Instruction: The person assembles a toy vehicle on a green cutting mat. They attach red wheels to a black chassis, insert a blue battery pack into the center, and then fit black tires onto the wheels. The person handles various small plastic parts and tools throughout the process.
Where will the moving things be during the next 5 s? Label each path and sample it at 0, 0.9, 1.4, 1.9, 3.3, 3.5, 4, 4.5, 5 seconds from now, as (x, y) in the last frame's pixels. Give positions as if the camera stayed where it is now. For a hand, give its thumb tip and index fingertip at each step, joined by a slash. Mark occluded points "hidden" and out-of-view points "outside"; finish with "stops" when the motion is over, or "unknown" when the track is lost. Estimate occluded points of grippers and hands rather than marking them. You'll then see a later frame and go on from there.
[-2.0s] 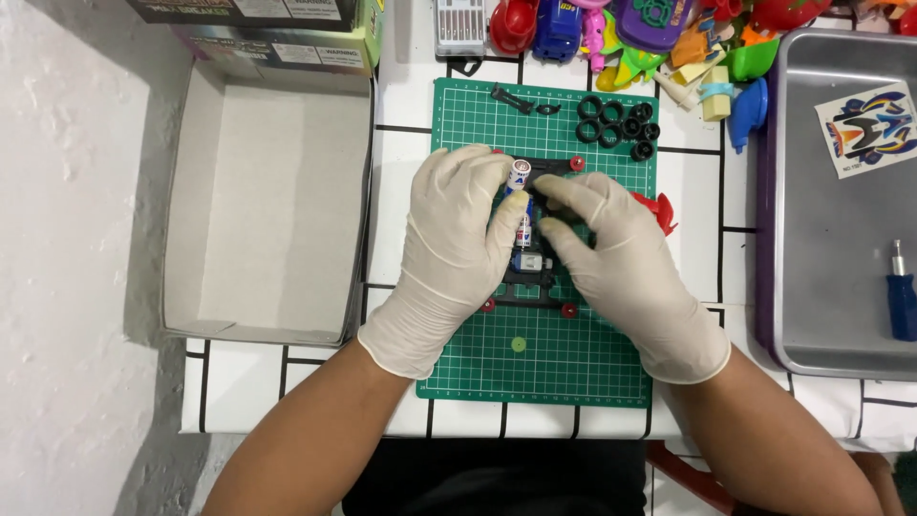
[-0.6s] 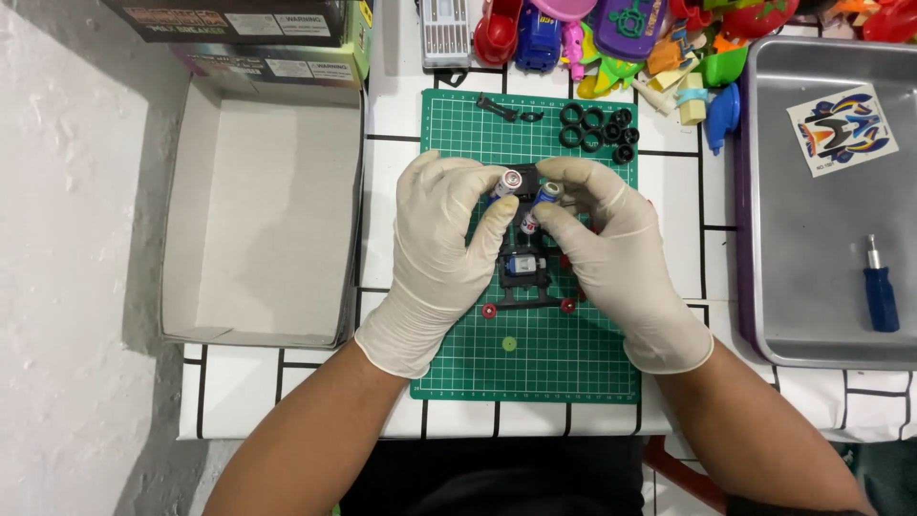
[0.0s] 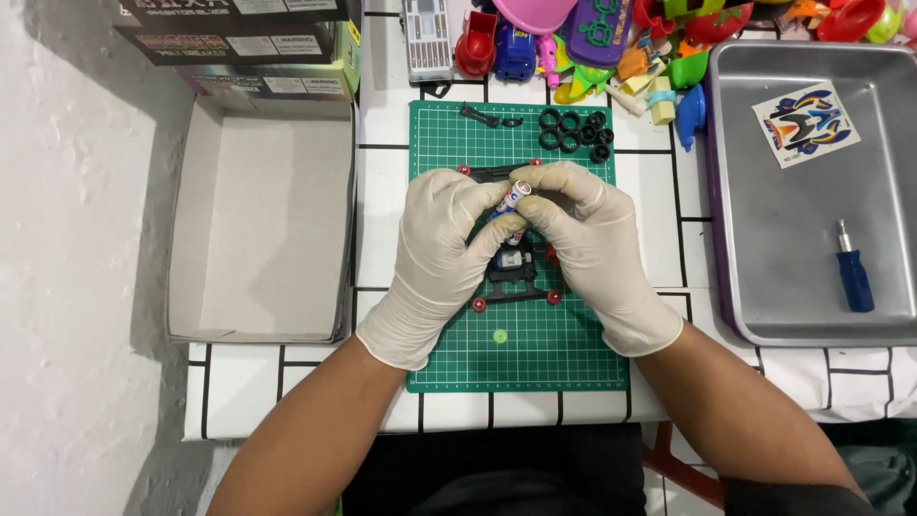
blue and white AA battery: (512, 199) (814, 276) (800, 287) hidden (818, 291) stops
blue and white AA battery: (516, 229) (826, 288) (807, 300) hidden (829, 301) stops
black plastic wheel hub: (599, 153) (599, 153) (599, 153) (599, 153) hidden hidden (580, 136) (517, 137) (512, 164)
left hand: (523, 216)/(509, 184) (498, 209)/(491, 183) (518, 242)/(498, 169) (528, 280)/(510, 179) (566, 154)/(569, 132) (577, 159)/(584, 137) (575, 152)/(572, 134) (522, 150)/(514, 129) (518, 171)/(515, 144)
right hand: (522, 200)/(522, 186) (835, 254)/(841, 245) (822, 272)/(816, 268) (747, 214)/(770, 179) (608, 155)/(608, 139) (607, 156)/(604, 140) (599, 135)/(596, 119) (574, 157)/(572, 147) (566, 167)/(571, 149)

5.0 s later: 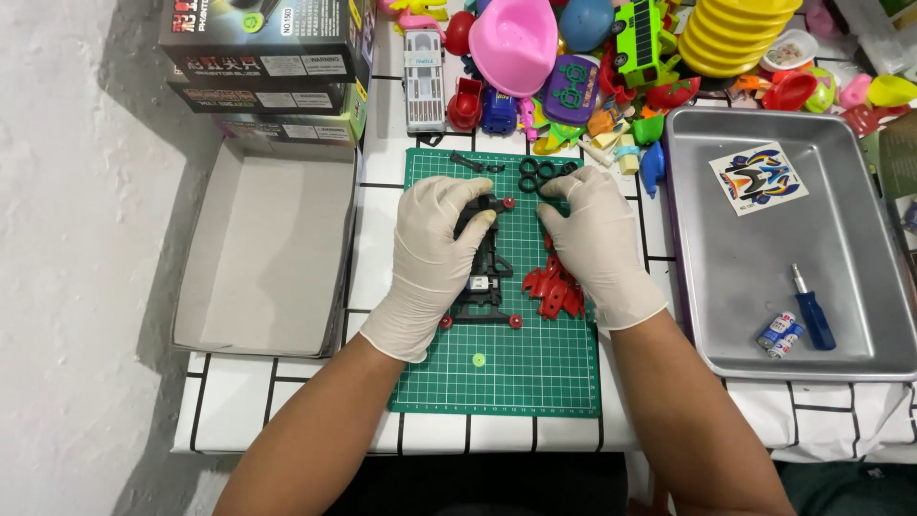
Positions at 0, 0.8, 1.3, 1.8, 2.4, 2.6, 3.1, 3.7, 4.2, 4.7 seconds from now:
black rubber tire: (546, 186) (543, 182) (510, 206) (511, 210) (513, 203) (508, 206) (508, 215) stops
black plastic wheel hub: (487, 202) (491, 205) (494, 207) (494, 212) (505, 208) (502, 209) (504, 217) stops
left hand: (493, 209)/(490, 186) (498, 214)/(489, 189) (502, 215)/(494, 193) (502, 220)/(493, 200) (511, 224)/(495, 175) (496, 213)/(491, 181) (499, 220)/(496, 191) stops
right hand: (541, 208)/(545, 193) (539, 190)/(545, 159) (512, 210)/(504, 186) (513, 216)/(509, 195) (514, 215)/(518, 181) (508, 219)/(510, 194) (508, 228)/(516, 201) stops

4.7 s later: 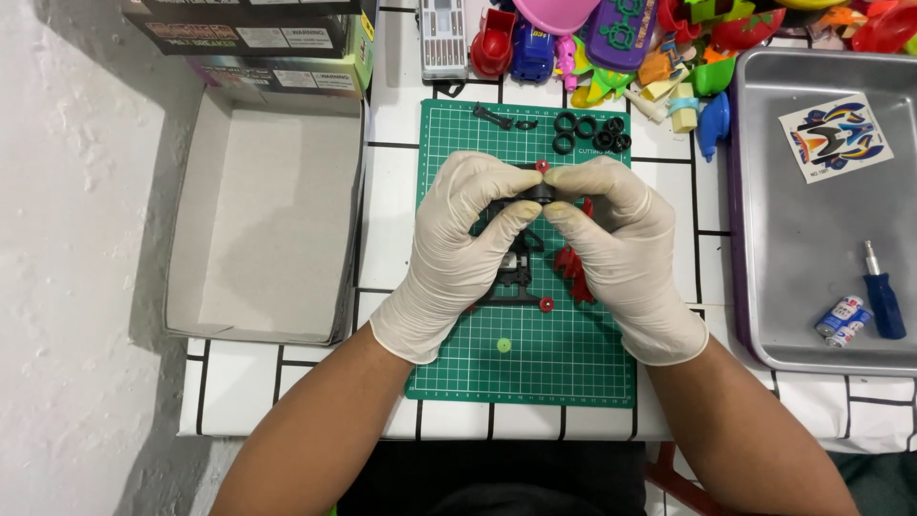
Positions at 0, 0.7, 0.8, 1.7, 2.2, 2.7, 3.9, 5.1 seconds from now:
black rubber tire: (542, 192) (540, 191) (538, 188) (613, 145) (588, 165) (621, 157) hidden hidden
black rubber tire: (563, 143) (563, 143) (563, 143) (563, 143) (563, 143) (563, 143) (568, 148) (546, 177)
black plastic wheel hub: (542, 195) (540, 192) (538, 189) (613, 145) (588, 165) (621, 157) hidden hidden
black plastic wheel hub: (603, 139) (603, 139) (603, 139) (603, 139) hidden hidden (617, 163) (562, 175)
left hand: (541, 199)/(537, 175) (539, 196)/(535, 177) (535, 194)/(527, 176) (500, 173)/(506, 157) (501, 176)/(513, 164) (523, 185)/(531, 174) (557, 152)/(557, 153) (544, 187)/(543, 151)
right hand: (544, 205)/(553, 181) (545, 201)/(553, 181) (544, 198)/(548, 177) (614, 159)/(623, 126) (586, 171)/(586, 155) (619, 158)/(611, 134) (601, 174)/(607, 157) (552, 188)/(569, 171)

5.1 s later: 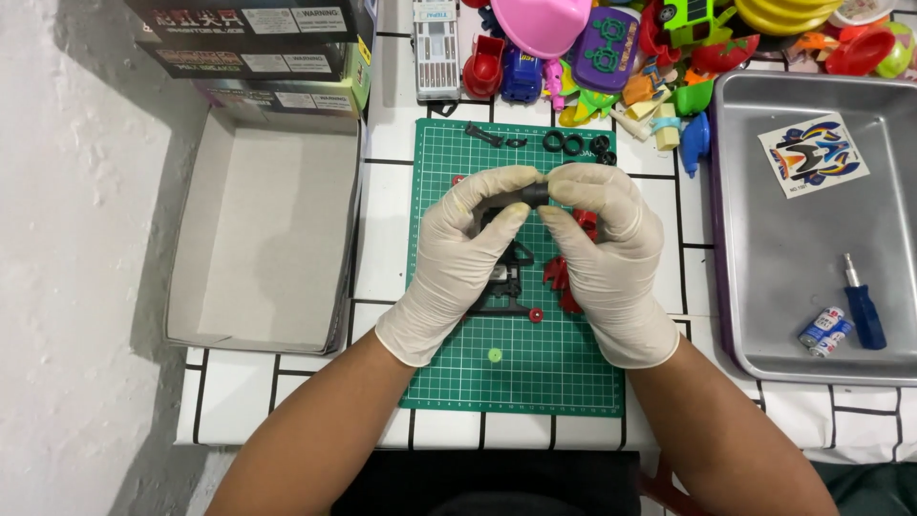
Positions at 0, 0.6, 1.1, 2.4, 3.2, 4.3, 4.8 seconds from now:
black rubber tire: (532, 193) (529, 193) (527, 194) (530, 202) (593, 177) stops
black plastic wheel hub: (543, 192) (535, 193) (527, 194) (530, 202) (593, 177) stops
left hand: (531, 202)/(529, 169) (531, 197)/(525, 162) (524, 199)/(515, 171) (529, 196)/(524, 182) (523, 198)/(521, 157) (527, 200)/(530, 171) (551, 178)/(566, 152)
right hand: (538, 204)/(554, 188) (531, 208)/(547, 172) (534, 209)/(537, 178) (538, 207)/(541, 201) (596, 186)/(597, 170) (621, 171)/(614, 160) (622, 174)/(612, 157)

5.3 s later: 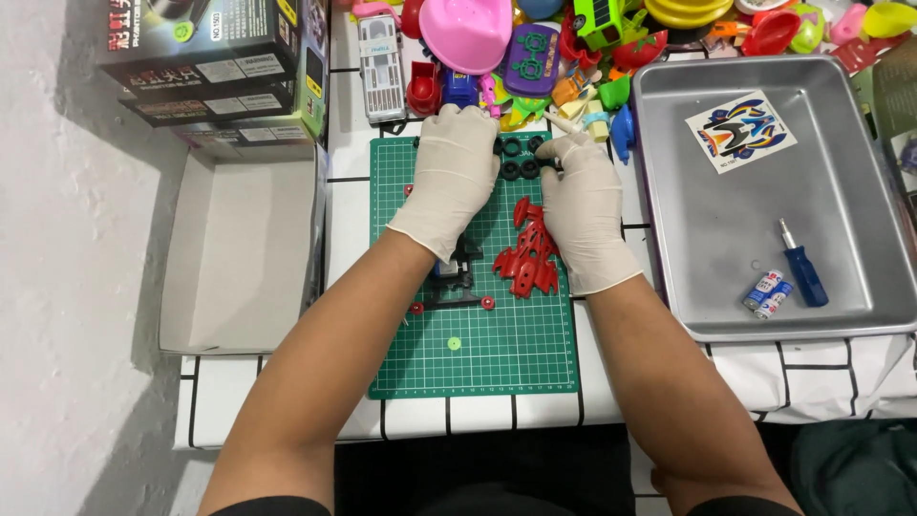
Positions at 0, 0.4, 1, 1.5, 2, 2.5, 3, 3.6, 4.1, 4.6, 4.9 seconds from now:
black rubber tire: (496, 146) (489, 141) (445, 168) (443, 183) (460, 181) stops
black plastic wheel hub: (547, 162) (547, 164) (493, 154) (454, 179) stops
left hand: (488, 159)/(489, 139) (484, 152)/(490, 133) (444, 178)/(451, 149) (437, 182)/(437, 161) (446, 179)/(450, 160) (450, 179)/(446, 160) (454, 178)/(445, 150) (455, 180)/(447, 156) (455, 180)/(449, 155) (451, 180)/(445, 156) (459, 180)/(454, 159)
right hand: (552, 172)/(540, 157) (548, 168)/(540, 160) (501, 163)/(498, 151) (462, 190)/(463, 166) (470, 191)/(472, 157) (459, 195)/(465, 161) (463, 187)/(469, 156) (467, 186)/(471, 162) (461, 190)/(469, 168) (464, 188)/(469, 164) (473, 183)/(472, 165)

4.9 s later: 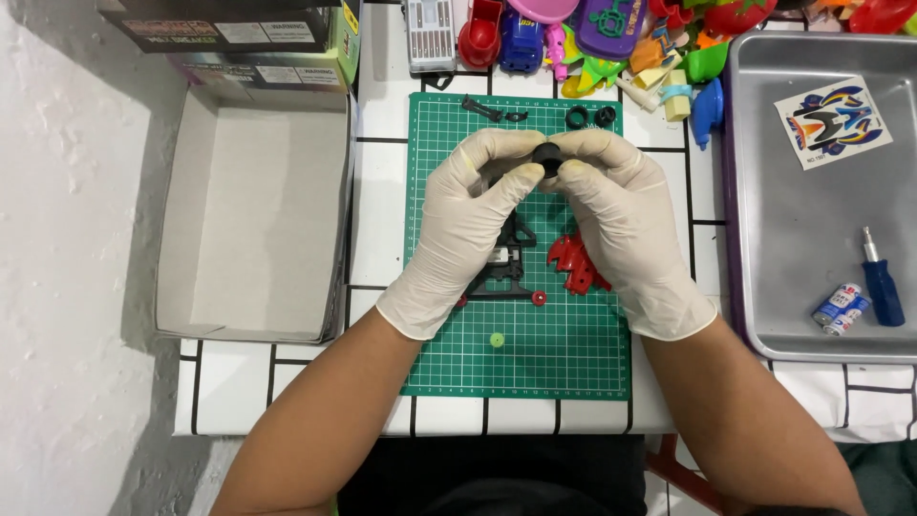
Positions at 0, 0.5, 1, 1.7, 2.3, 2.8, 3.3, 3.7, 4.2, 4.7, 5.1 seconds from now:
black rubber tire: (546, 156) (548, 159) (546, 161) (543, 157) (640, 108) (624, 118) (632, 117) (598, 124) (573, 124) stops
black rubber tire: (576, 118) (576, 118) (576, 118) (576, 118) (576, 118) (581, 120) (585, 116) (537, 117) (524, 117) (546, 128) (554, 135)
black plastic wheel hub: (546, 156) (548, 159) (546, 161) (543, 157) (640, 108) (624, 118) (632, 117) (598, 124) (573, 124) stops
black plastic wheel hub: (605, 116) (605, 116) (605, 116) (605, 116) (605, 116) (605, 116) (605, 116) (605, 116) (605, 116) (617, 124) (591, 134)
left hand: (546, 162)/(541, 134) (550, 163)/(544, 140) (549, 159)/(543, 141) (537, 154)/(529, 130) (539, 172)/(545, 145) (559, 129)/(584, 117) (548, 102)/(577, 111) (536, 129)/(547, 103) (530, 128)/(535, 95) (549, 138)/(558, 103) (559, 147)/(566, 103)
right hand: (558, 166)/(555, 143) (563, 164)/(557, 150) (561, 162)/(556, 154) (586, 140)/(560, 139) (642, 119)/(655, 101) (620, 124)/(633, 108) (629, 125)/(632, 107) (588, 126)/(590, 112) (635, 114)/(611, 97) (622, 123)/(617, 104) (588, 139)/(601, 102)

